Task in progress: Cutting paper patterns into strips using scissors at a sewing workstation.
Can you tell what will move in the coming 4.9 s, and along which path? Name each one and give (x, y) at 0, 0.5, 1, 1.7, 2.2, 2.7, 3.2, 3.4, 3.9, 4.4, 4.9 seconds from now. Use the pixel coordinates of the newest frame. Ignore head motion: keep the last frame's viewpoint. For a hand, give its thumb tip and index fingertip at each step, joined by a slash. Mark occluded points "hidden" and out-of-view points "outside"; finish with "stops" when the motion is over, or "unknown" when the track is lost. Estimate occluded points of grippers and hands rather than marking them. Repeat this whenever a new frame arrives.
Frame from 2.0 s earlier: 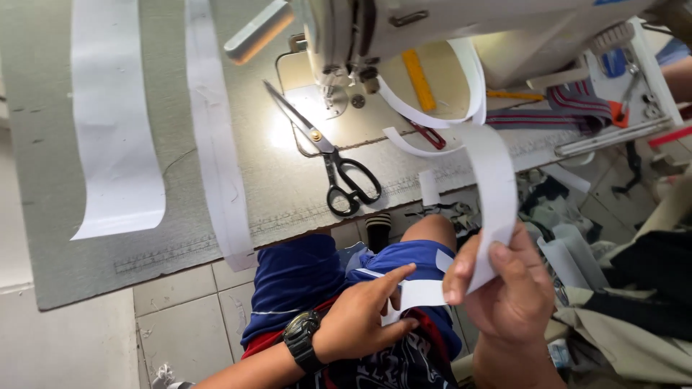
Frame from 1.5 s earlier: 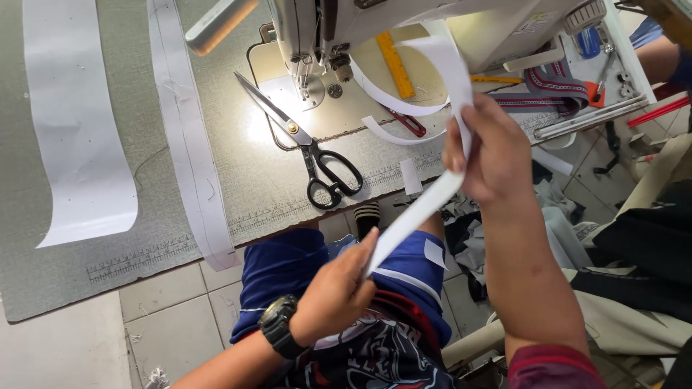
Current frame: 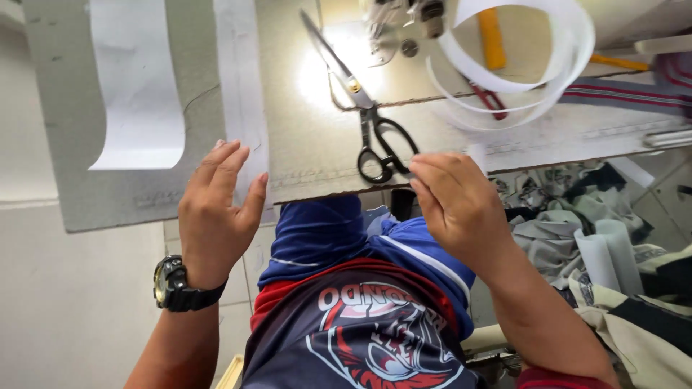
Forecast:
black tailor's scissors: (360, 99) (363, 124) (379, 222) (402, 245) (423, 248) (411, 238) (418, 234) (418, 233) (415, 228) stops
white pattern strip with pencil lines: (240, 70) (240, 70) (267, 126) (323, 147) (332, 143) (348, 138) (340, 139) stops
left hand: (260, 175)/(247, 151) (229, 222)/(219, 215) (305, 239)/(311, 244) (376, 234)/(377, 249) (383, 208)/(393, 208) (400, 198)/(403, 199) (410, 194)/(415, 200) stops
right hand: (416, 179)/(410, 169) (407, 190)/(400, 154) (395, 287)/(401, 252) (402, 324)/(409, 269) (411, 302)/(423, 276) (399, 312)/(412, 276) (401, 311)/(414, 270) (399, 309)/(413, 267) (396, 305)/(412, 266) stops

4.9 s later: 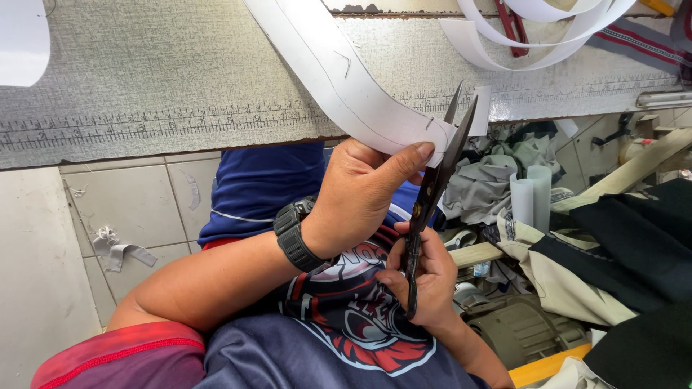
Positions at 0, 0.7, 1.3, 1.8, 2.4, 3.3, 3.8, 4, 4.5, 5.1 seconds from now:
black tailor's scissors: (427, 197) (426, 197) (419, 200) (416, 202) (403, 207) (384, 227) (379, 232) (379, 231) (379, 233) (375, 221)
white pattern strip with pencil lines: (324, 65) (325, 66) (318, 64) (312, 67) (303, 70) (275, 78) (266, 88) (266, 90) (270, 89) (288, 90)
left hand: (427, 150)/(427, 163) (421, 158)/(425, 165) (412, 157)/(416, 164) (411, 159)/(407, 178) (392, 163)/(400, 171) (355, 179)/(361, 192) (343, 187)/(349, 200) (341, 187)/(344, 204) (341, 188)/(338, 204) (352, 199)/(354, 208)
right hand: (380, 272)/(400, 229) (381, 272)/(398, 227) (380, 277)/(395, 235) (378, 279)/(393, 231) (375, 285)/(386, 242) (373, 298)/(377, 257) (373, 301)/(377, 262) (374, 301)/(378, 263) (374, 301)/(380, 265) (366, 288)/(371, 252)

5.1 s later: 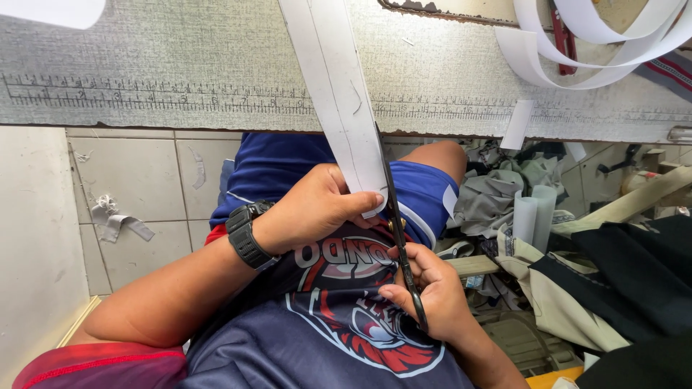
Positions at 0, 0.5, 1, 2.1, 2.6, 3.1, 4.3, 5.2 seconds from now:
black tailor's scissors: (397, 223) (399, 223) (397, 220) (399, 204) (398, 195) stops
white pattern strip with pencil lines: (333, 81) (338, 86) (341, 92) (354, 105) (358, 109) (361, 111) (364, 130) (368, 151)
left hand: (382, 199)/(383, 208) (378, 171)/(388, 192) (378, 180)/(386, 198) (381, 184)/(385, 209) (386, 210)/(391, 231) (390, 204)/(391, 219) (388, 212)/(391, 238) (382, 182)/(386, 208)
right hand: (381, 289)/(389, 253) (382, 284)/(390, 254) (378, 279)/(385, 252) (376, 263)/(382, 236) (373, 274)/(382, 227) (376, 285)/(385, 240) (373, 268)/(382, 229) (374, 272)/(381, 233)

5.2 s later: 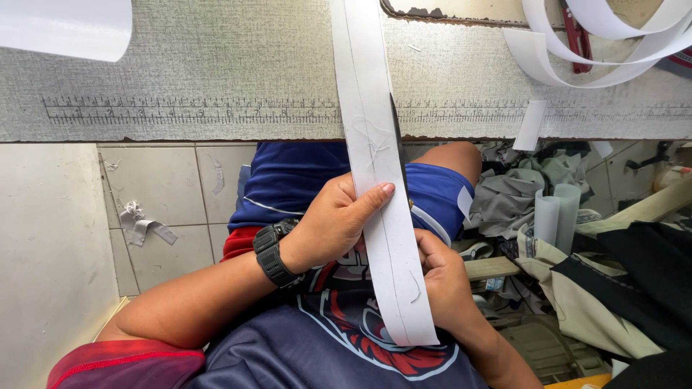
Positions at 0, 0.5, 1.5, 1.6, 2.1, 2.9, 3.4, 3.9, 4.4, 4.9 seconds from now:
black tailor's scissors: (408, 194) (407, 195) (410, 197) (409, 197) (409, 195) (408, 203) (410, 207) (406, 216) (403, 205) (403, 197)
white pattern strip with pencil lines: (374, 157) (378, 173) (386, 200) (387, 203) (392, 232) (385, 251) (383, 280) (377, 287) (371, 295) (364, 297)
left hand: (389, 187)/(393, 212) (392, 211)/(393, 236) (384, 162)/(399, 171) (383, 155)/(392, 168) (391, 173)/(397, 192) (388, 174)/(395, 194) (386, 171)/(390, 188) (374, 148)/(383, 174) (381, 162)/(379, 189) (382, 162)/(369, 192)
right hand: (384, 275)/(390, 236) (380, 269)/(386, 232) (386, 281)/(394, 246) (387, 283)/(394, 249) (386, 272)/(392, 239) (388, 277)/(392, 243) (388, 275)/(394, 241) (392, 278)/(391, 249) (387, 263)/(392, 235) (385, 261)/(393, 230)

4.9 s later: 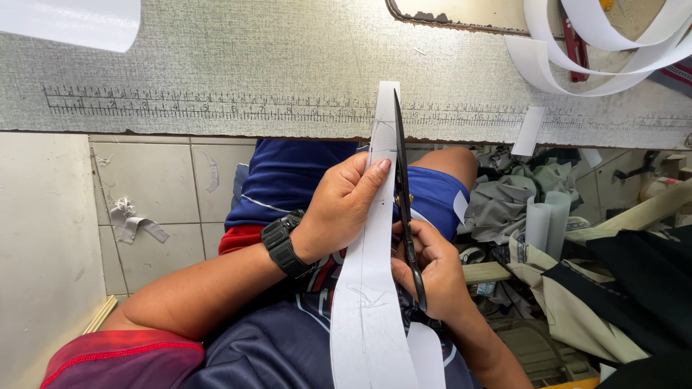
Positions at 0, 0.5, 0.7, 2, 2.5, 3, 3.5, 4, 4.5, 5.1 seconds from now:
black tailor's scissors: (403, 199) (404, 199) (404, 198) (419, 206) (422, 207) (478, 177) outside outside (578, 239) (468, 190)
white pattern strip with pencil lines: (364, 297) (347, 290) (339, 290) (238, 277) (242, 274) (324, 284) (425, 261) (482, 204) (485, 199) (378, 52)
left hand: (385, 163)/(370, 192) (386, 169)/(382, 191) (385, 172)/(368, 196) (374, 174)/(338, 184) (375, 172)/(342, 182) (400, 249)/(365, 245) (365, 273)/(354, 271) (465, 368)/(458, 343) (534, 286)/(584, 138) outside
right hand: (384, 262)/(392, 232) (382, 263)/(391, 229) (383, 260)/(392, 228) (407, 271)/(415, 240) (411, 272)/(419, 248) (427, 237)/(447, 197) (617, 234)/(665, 219) (621, 279)/(652, 268) (492, 256)/(522, 236) (423, 239)/(438, 213)

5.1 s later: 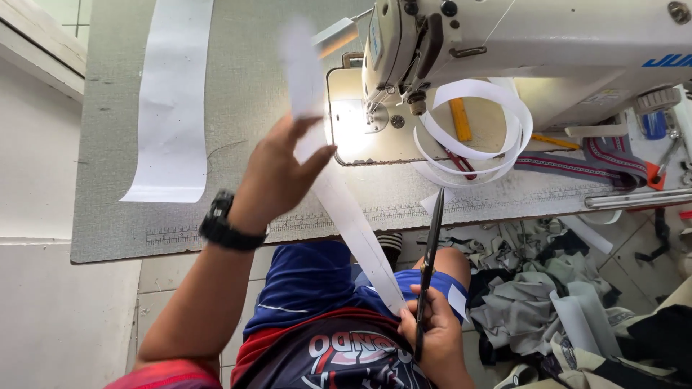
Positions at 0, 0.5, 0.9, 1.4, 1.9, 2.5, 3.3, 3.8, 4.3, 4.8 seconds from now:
black tailor's scissors: (428, 266) (407, 266) (396, 258) (410, 299) (397, 285) (395, 285) (395, 286) (394, 292) (392, 298) (393, 303)
white pattern strip with pencil lines: (328, 182) (334, 173) (332, 176) (342, 170) (334, 173) (332, 173) (329, 170) stops
left hand: (334, 150)/(323, 121) (317, 177)/(315, 172) (366, 284)/(371, 290) (369, 227)/(364, 242) (369, 223)/(369, 232) (367, 223)/(366, 232) (365, 222)/(362, 233) (361, 224)/(358, 234) (358, 228)/(361, 232) (356, 231)/(356, 238)
right hand: (403, 313)/(412, 290) (383, 311)/(392, 287) (377, 307)/(384, 282) (390, 359)/(400, 314) (379, 346)/(386, 307) (378, 346)/(385, 306) (380, 345)/(387, 311) (379, 351)/(387, 320) (381, 355)/(387, 326) (382, 362)/(390, 333)

